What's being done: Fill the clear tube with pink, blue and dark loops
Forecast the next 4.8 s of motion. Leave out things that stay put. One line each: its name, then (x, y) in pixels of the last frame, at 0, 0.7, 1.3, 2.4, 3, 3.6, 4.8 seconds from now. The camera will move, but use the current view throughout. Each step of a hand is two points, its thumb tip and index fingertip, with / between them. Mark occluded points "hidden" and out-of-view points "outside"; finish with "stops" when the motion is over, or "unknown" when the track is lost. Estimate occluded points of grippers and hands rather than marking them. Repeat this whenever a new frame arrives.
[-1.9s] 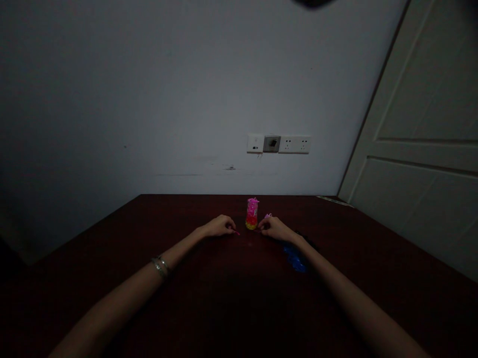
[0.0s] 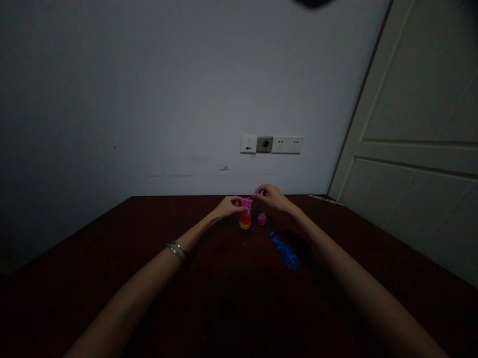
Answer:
bunch of blue loops: hidden hidden hidden hidden (287, 259) (289, 250) (248, 200)
left hand: (246, 209)/(245, 204) (250, 211)/(247, 209) (250, 211)/(247, 208) (268, 218)/(266, 217) (290, 267)/(291, 258) (285, 252)/(287, 250) (248, 200)/(248, 201)
right hand: (255, 195)/(255, 196) (243, 192)/(252, 204) (236, 196)/(249, 208) (277, 208)/(281, 221) (277, 224)/(281, 234) stops

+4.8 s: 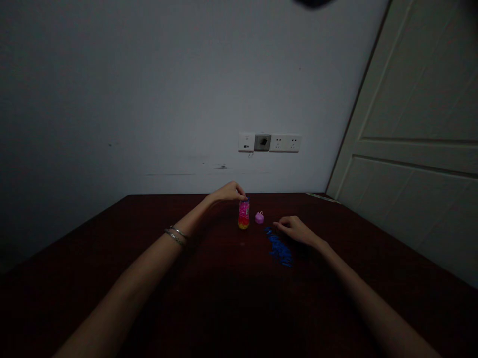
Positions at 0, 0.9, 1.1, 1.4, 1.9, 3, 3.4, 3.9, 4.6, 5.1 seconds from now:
bunch of blue loops: hidden hidden (277, 242) (278, 241) (277, 240) (246, 197) (245, 199) hidden hidden hidden
left hand: (246, 199)/(245, 200) (231, 207)/(231, 214) (230, 208)/(230, 216) (230, 210)/(230, 217) (229, 210)/(230, 217) (229, 210)/(230, 217) (229, 210)/(230, 217) (229, 210)/(230, 217) (228, 209)/(229, 215) (227, 217)/(224, 217)
right hand: (275, 223)/(280, 233) (281, 246)/(275, 237) (279, 246)/(276, 241) (281, 241)/(278, 243) (280, 241)/(277, 243) (251, 196)/(249, 196) (249, 199)/(246, 199) (241, 190)/(248, 198) (237, 191)/(247, 205) (247, 185)/(251, 197)

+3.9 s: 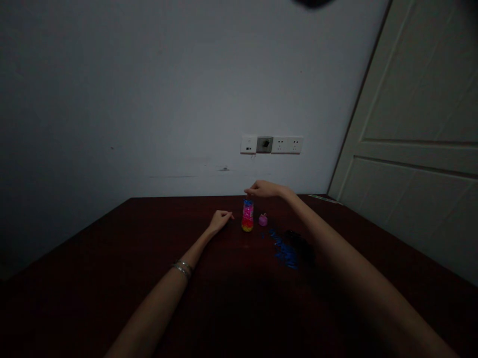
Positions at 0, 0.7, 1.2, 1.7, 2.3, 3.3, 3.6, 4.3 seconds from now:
left hand: (233, 213)/(233, 219) (231, 211)/(233, 217) (230, 219)/(227, 219) (227, 222)/(228, 221) (230, 222)/(233, 219) (250, 197)/(253, 196) (256, 203)/(257, 204) (230, 206)/(232, 211)
right hand: (245, 193)/(251, 200) (241, 194)/(251, 208) (251, 188)/(255, 199) (250, 200)/(249, 201) (257, 203)/(259, 207) (279, 232)/(277, 232) (278, 231)/(271, 228) (277, 240)/(273, 236)

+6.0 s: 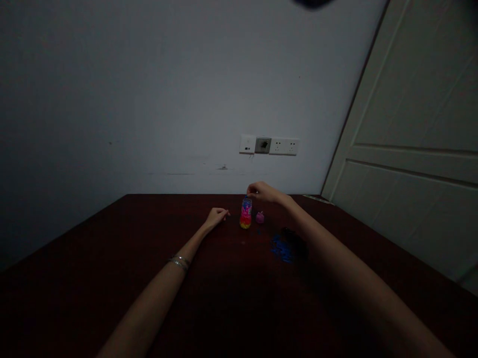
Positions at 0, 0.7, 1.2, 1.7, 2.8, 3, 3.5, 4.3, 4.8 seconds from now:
bunch of blue loops: hidden hidden hidden (285, 248) (277, 237) (273, 224) (250, 198) stops
left hand: (229, 210)/(230, 217) (227, 207)/(229, 216) (250, 200)/(249, 207) (288, 257)/(283, 248) (272, 238)/(273, 238) (268, 225)/(269, 225) (246, 197)/(247, 199) (245, 199)/(245, 200) (246, 193)/(241, 202)
right hand: (251, 196)/(248, 197) (256, 193)/(254, 195) (278, 222)/(276, 225) (280, 227)/(278, 230) stops

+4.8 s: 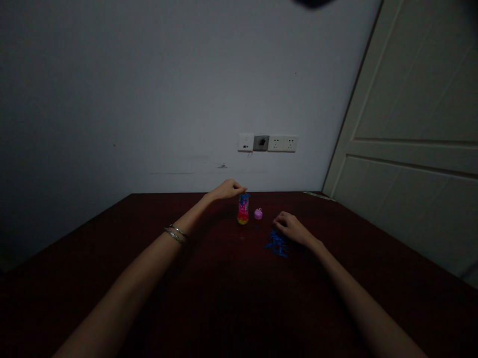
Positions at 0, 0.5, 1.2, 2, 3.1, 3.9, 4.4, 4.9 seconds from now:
bunch of blue loops: hidden hidden hidden hidden hidden (281, 240) (275, 236) (271, 215)
left hand: (244, 189)/(239, 198) (249, 192)/(239, 201) (242, 183)/(245, 194) (232, 186)/(235, 197) (261, 234)/(259, 240) (279, 243)/(280, 238) (271, 237)/(275, 236) (269, 215)/(272, 214)
right hand: (276, 223)/(274, 226) (281, 220)/(278, 220) (285, 229)/(280, 229) (283, 226)/(279, 226) (276, 233)/(271, 231) (286, 222)/(280, 223) stops

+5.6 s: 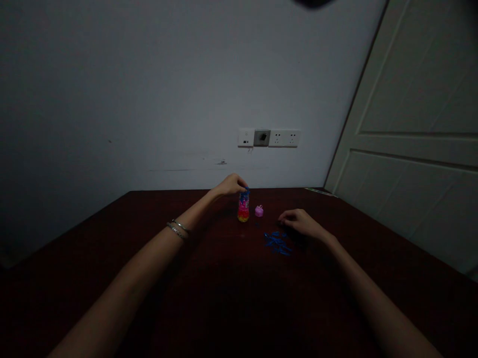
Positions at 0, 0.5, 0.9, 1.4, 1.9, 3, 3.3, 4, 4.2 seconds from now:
blue loop: hidden hidden hidden (224, 219) hidden (226, 226) (227, 210) (244, 189) (244, 189)
blue loop: hidden hidden hidden (238, 226) hidden (238, 221) (239, 211) (248, 187) (247, 187)
left hand: (245, 191)/(248, 190) (246, 191)/(248, 191) (246, 189)/(246, 192) (235, 187)/(236, 190) (225, 219)/(225, 218) (226, 226)/(228, 227) (228, 208)/(228, 209) (245, 190)/(245, 191) (245, 190)/(245, 190)
right hand: (284, 221)/(279, 223) (283, 221)/(279, 223) (283, 222)/(279, 223) (282, 221)/(277, 223) (245, 229)/(240, 229) (241, 227)/(238, 230) (244, 214)/(239, 214) (249, 187)/(247, 187) (249, 187)/(246, 187)

